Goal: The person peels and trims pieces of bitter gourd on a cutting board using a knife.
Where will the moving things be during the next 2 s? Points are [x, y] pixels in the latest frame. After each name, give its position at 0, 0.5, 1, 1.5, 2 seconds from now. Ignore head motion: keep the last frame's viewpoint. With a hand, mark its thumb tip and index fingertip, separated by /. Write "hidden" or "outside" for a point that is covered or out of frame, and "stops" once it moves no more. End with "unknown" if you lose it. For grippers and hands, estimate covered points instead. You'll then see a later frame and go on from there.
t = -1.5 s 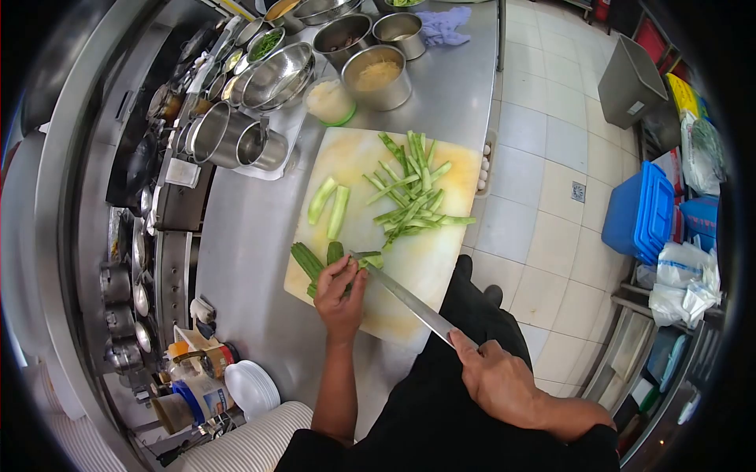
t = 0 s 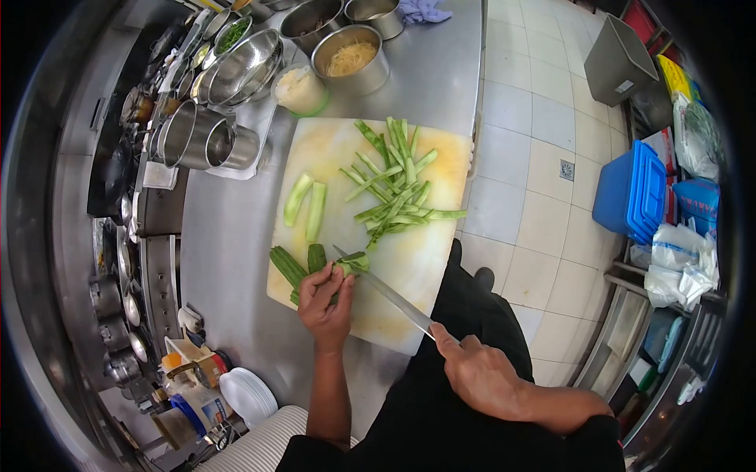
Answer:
long steel kitchen knife: [400, 302] [397, 292] [395, 283] [405, 282] [409, 316]
right hand: [453, 362]/[442, 328] [449, 350]/[438, 314] [444, 338]/[434, 304] [451, 336]/[444, 304] [468, 380]/[454, 342]

